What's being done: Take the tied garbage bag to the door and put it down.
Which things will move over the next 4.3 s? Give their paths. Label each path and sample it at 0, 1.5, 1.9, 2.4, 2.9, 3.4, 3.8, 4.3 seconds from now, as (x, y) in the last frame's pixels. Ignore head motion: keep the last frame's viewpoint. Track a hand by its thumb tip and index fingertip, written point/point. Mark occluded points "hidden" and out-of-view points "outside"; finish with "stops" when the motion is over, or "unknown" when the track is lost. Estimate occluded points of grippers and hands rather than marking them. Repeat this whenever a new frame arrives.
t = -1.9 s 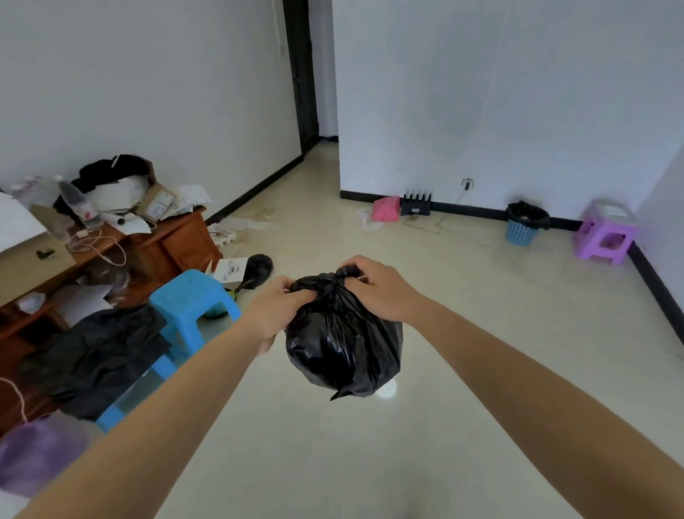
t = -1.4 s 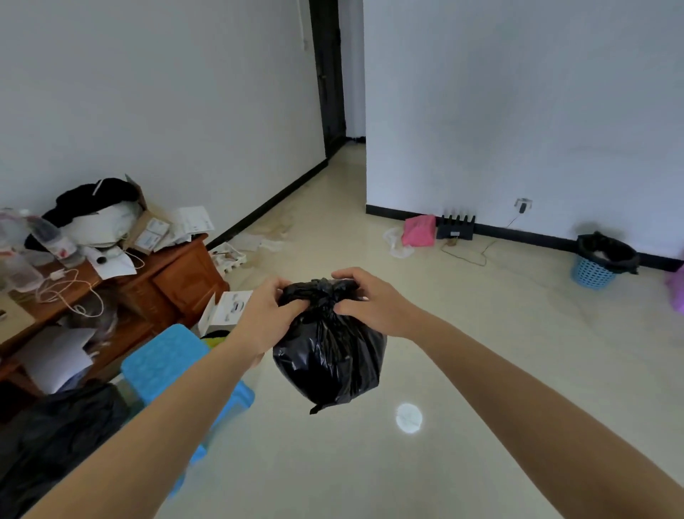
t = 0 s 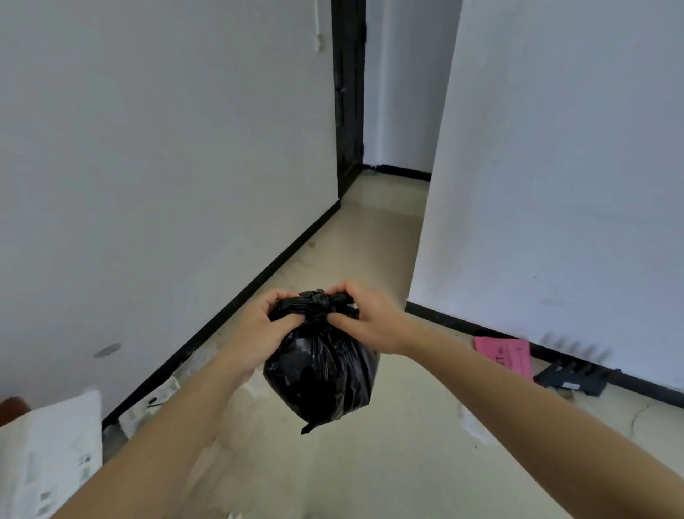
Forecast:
tied black garbage bag: (321, 362) (344, 158) (350, 152) (344, 164) (341, 203) (340, 212) stops
left hand: (303, 315)/(303, 301) (330, 129)/(330, 129) (337, 126)/(338, 125) (334, 141)/(335, 140) (333, 185)/(333, 185) (330, 186)/(330, 187) (335, 162)/(332, 160) (319, 101)/(314, 96)
right hand: (330, 313)/(327, 294) (346, 130)/(347, 128) (352, 128)/(352, 127) (348, 145)/(348, 146) (346, 186)/(344, 187) (344, 188)/(342, 191) (350, 164)/(351, 163) (324, 106)/(322, 104)

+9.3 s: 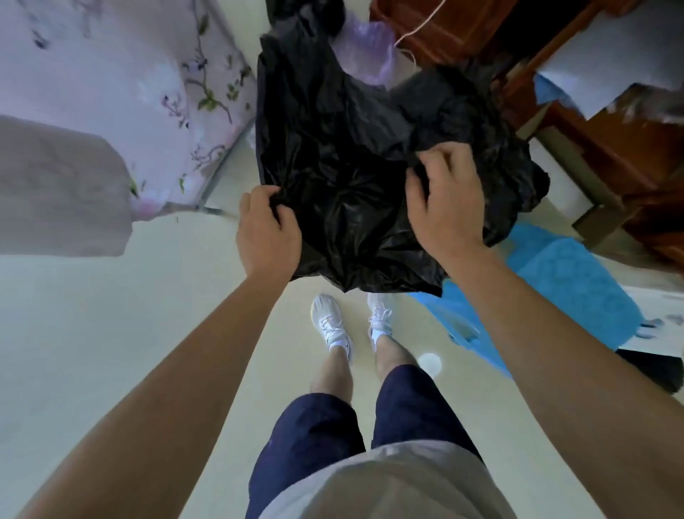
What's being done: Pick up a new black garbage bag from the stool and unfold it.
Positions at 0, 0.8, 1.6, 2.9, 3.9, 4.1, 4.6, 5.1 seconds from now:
new empty black garbage bag: (358, 187) outside outside outside outside outside outside outside
left hand: (278, 205)/(274, 190) outside unknown
right hand: (415, 170)/(423, 158) outside outside outside outside outside unknown

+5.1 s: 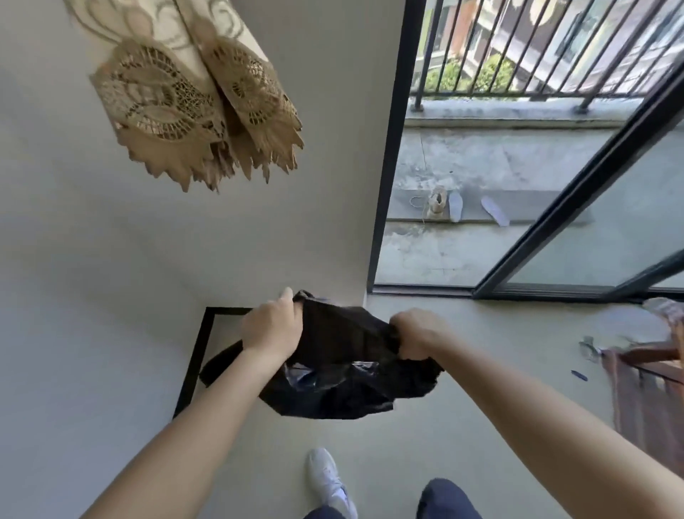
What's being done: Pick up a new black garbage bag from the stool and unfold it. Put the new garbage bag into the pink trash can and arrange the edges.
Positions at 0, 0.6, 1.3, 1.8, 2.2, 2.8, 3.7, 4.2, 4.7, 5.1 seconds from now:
new empty black garbage bag: (333, 366) (329, 313) (348, 363) (334, 372) (331, 373) (330, 364) (337, 351) (339, 347) (340, 354) (340, 340)
left hand: (293, 294)/(286, 305) (315, 362)/(316, 358) (314, 374)/(317, 379) (307, 369)/(309, 370) (317, 360)/(304, 356) (302, 364)/(300, 366) (313, 330)/(306, 332) (306, 330)/(306, 336) (299, 341)/(302, 350) (310, 346)/(312, 349)
right hand: (401, 344)/(396, 335) (361, 350)/(364, 331) (370, 350)/(373, 345) (335, 354)/(333, 354) (334, 349)/(346, 344) (352, 358)/(353, 357) (341, 320)/(349, 313) (353, 314)/(357, 320) (356, 316)/(359, 322) (359, 334)/(378, 319)

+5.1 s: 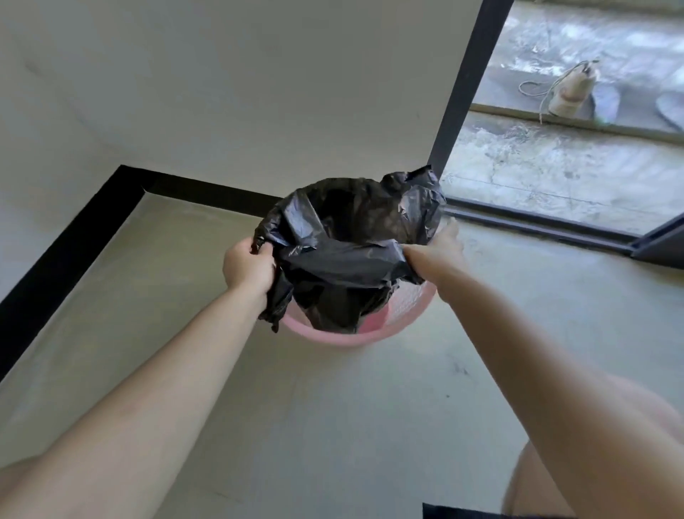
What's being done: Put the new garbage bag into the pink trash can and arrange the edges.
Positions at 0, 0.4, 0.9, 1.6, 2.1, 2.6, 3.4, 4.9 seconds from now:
new empty black garbage bag: (344, 248) (343, 224) (332, 217) (335, 227) (347, 251) (335, 263) (341, 257) (331, 257)
left hand: (268, 247)/(273, 256) (280, 243)/(252, 266) (301, 232)/(304, 252) (267, 310)/(273, 298) (268, 277)/(238, 245) (263, 281)/(226, 262) (313, 265)/(319, 233) (272, 270)/(270, 243)
right hand: (396, 243)/(449, 224) (421, 251)/(414, 255) (397, 250)/(409, 244) (405, 258)/(395, 261) (432, 225)/(439, 206) (447, 255)/(461, 247) (415, 248)/(412, 210) (413, 253)/(414, 227)

